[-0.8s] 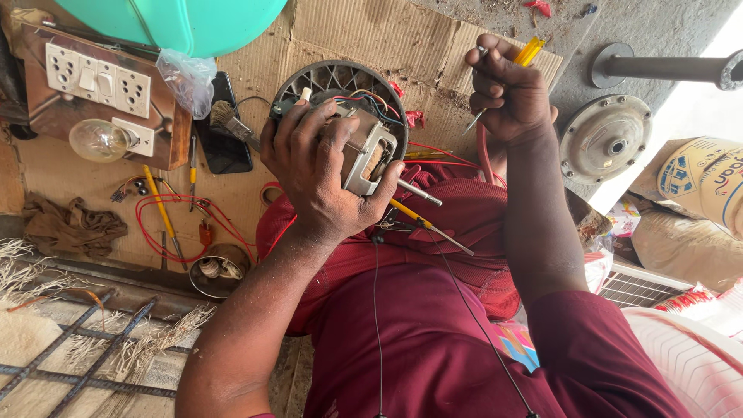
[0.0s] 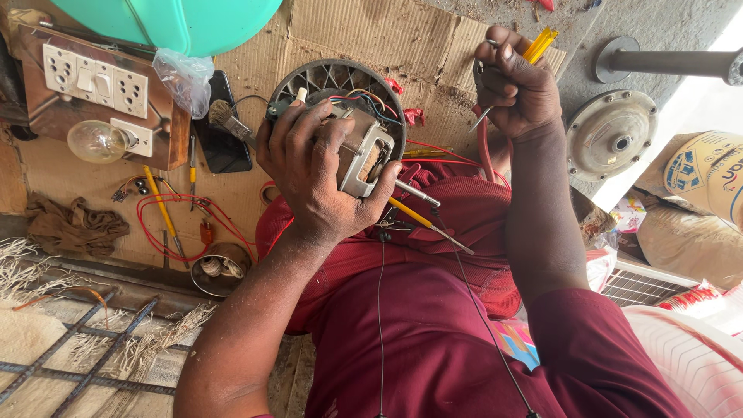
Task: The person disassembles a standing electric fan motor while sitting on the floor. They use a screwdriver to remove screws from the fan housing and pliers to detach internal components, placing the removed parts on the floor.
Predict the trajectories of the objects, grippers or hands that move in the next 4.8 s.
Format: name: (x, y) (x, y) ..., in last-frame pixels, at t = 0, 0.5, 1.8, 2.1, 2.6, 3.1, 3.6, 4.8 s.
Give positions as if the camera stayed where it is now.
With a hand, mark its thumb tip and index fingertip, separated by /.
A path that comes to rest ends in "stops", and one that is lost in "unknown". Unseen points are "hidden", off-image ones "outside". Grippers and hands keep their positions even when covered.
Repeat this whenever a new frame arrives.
fan motor with round black housing: (346, 134) (346, 131) (346, 125) (348, 124) (346, 124) (344, 145) (337, 159) (320, 168)
short screwdriver with translucent yellow handle: (527, 59) (535, 56) (456, 47) (475, 47) (441, 63) (478, 105) (480, 159) (444, 156)
left hand: (399, 163)/(349, 120) (397, 162)/(350, 121) (394, 158)/(346, 114) (394, 157)/(347, 114) (396, 155)/(350, 112) (394, 176)/(346, 118) (357, 155)/(350, 121) (350, 165)/(346, 138)
right hand: (506, 50)/(498, 35) (518, 44)/(509, 30) (437, 46)/(437, 51) (448, 52)/(448, 51) (425, 71)/(427, 74) (443, 102)/(438, 90) (440, 155)/(437, 148) (400, 157)/(398, 152)

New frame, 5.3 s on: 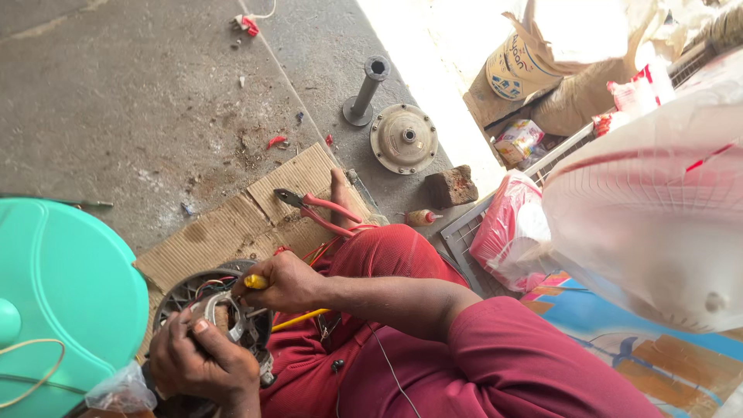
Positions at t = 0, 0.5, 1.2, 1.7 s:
short screwdriver with translucent yellow handle: (254, 283) (239, 283) (241, 277) (237, 275)
right hand: (247, 303)/(237, 294) (231, 302)/(232, 292) (228, 303)/(216, 286) (223, 299)/(219, 288)

